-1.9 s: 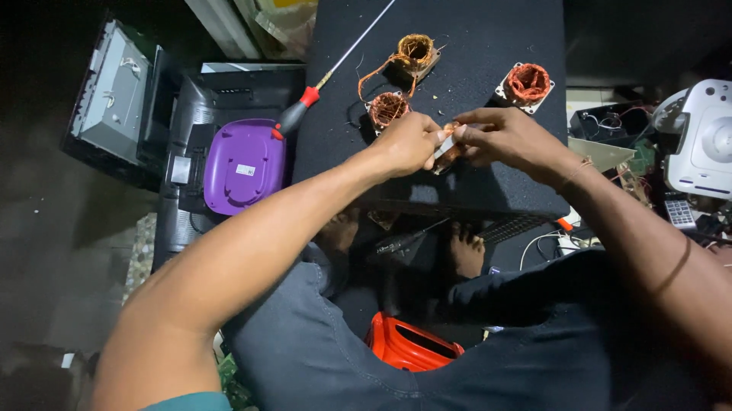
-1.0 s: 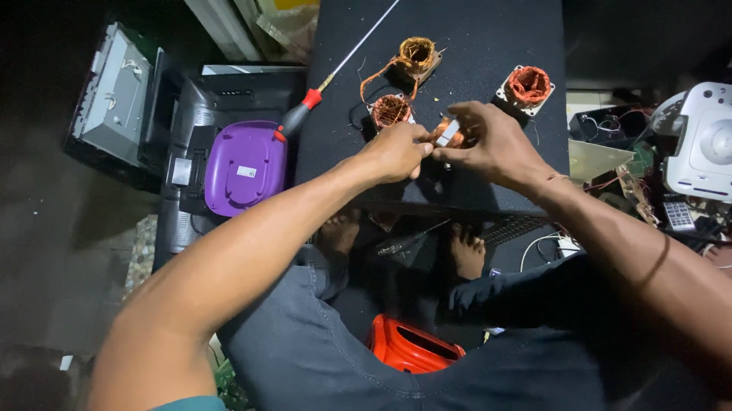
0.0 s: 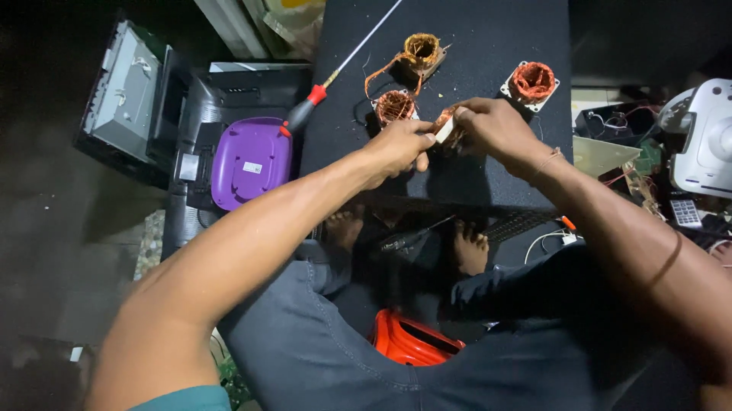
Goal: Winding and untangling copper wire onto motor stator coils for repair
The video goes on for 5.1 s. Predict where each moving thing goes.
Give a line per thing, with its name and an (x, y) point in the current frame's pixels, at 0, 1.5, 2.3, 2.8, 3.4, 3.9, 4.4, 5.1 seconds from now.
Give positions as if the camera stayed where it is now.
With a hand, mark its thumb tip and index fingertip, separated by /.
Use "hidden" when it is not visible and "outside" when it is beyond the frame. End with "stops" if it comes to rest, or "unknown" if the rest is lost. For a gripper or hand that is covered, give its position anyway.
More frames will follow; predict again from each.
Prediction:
small copper-wound motor stator: (447, 128) (449, 137) (453, 144) (464, 157) (453, 162) (462, 160) (467, 151) (454, 152)
left hand: (433, 136)/(432, 128) (436, 139)/(439, 133) (447, 160)/(449, 159) (458, 156)/(464, 162) (446, 158)/(450, 163) (449, 163)/(449, 165) (453, 149)/(455, 156) (458, 108)/(460, 121)
right hand: (451, 111)/(447, 108) (435, 137)/(450, 124) (461, 157)/(458, 119) (475, 141)/(466, 128) (456, 153)/(443, 136) (471, 161)/(458, 140) (451, 167)/(455, 146) (458, 153)/(458, 130)

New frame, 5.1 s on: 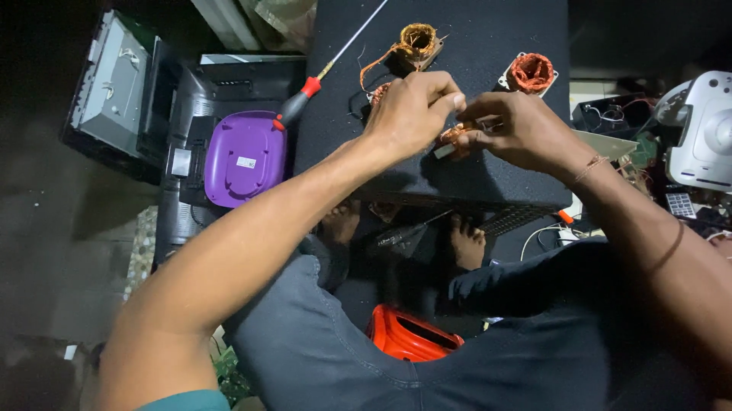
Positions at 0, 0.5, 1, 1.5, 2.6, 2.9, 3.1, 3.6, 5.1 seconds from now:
small copper-wound motor stator: (453, 143) (449, 143) (448, 146) (454, 135) (462, 148) (461, 142) (460, 138) (461, 129) (471, 110)
left hand: (458, 98)/(459, 111) (452, 19)/(467, 34) (387, 87)/(357, 59) (458, 142)/(431, 126) (443, 150)/(449, 171) (442, 153)/(451, 171) (441, 147)/(450, 164) (452, 145)/(455, 164) (461, 129)/(463, 141)
right hand: (457, 144)/(457, 120) (451, 145)/(452, 126) (448, 151)/(443, 126) (449, 148)/(449, 143) (457, 146)/(455, 120) (468, 138)/(468, 119) (465, 130)/(466, 114) (459, 117)/(460, 108) (465, 94)/(491, 103)

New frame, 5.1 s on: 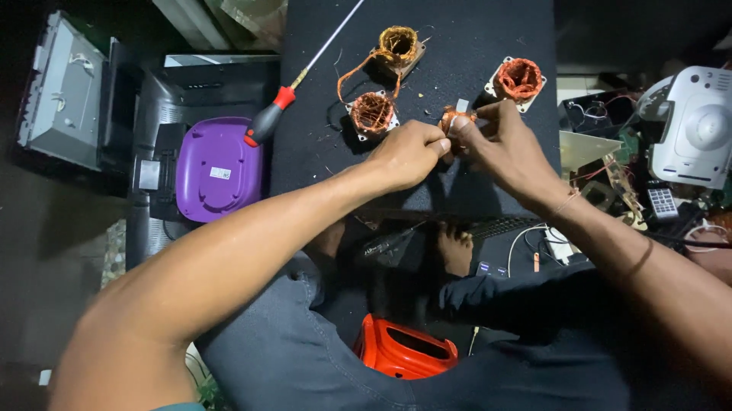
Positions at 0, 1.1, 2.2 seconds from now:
small copper-wound motor stator: (457, 123) (480, 110) (518, 97)
left hand: (447, 143)/(449, 154) (461, 142)/(471, 161) (490, 119)/(470, 132)
right hand: (451, 110)/(478, 115) (510, 83)/(472, 105) (557, 62)/(518, 83)

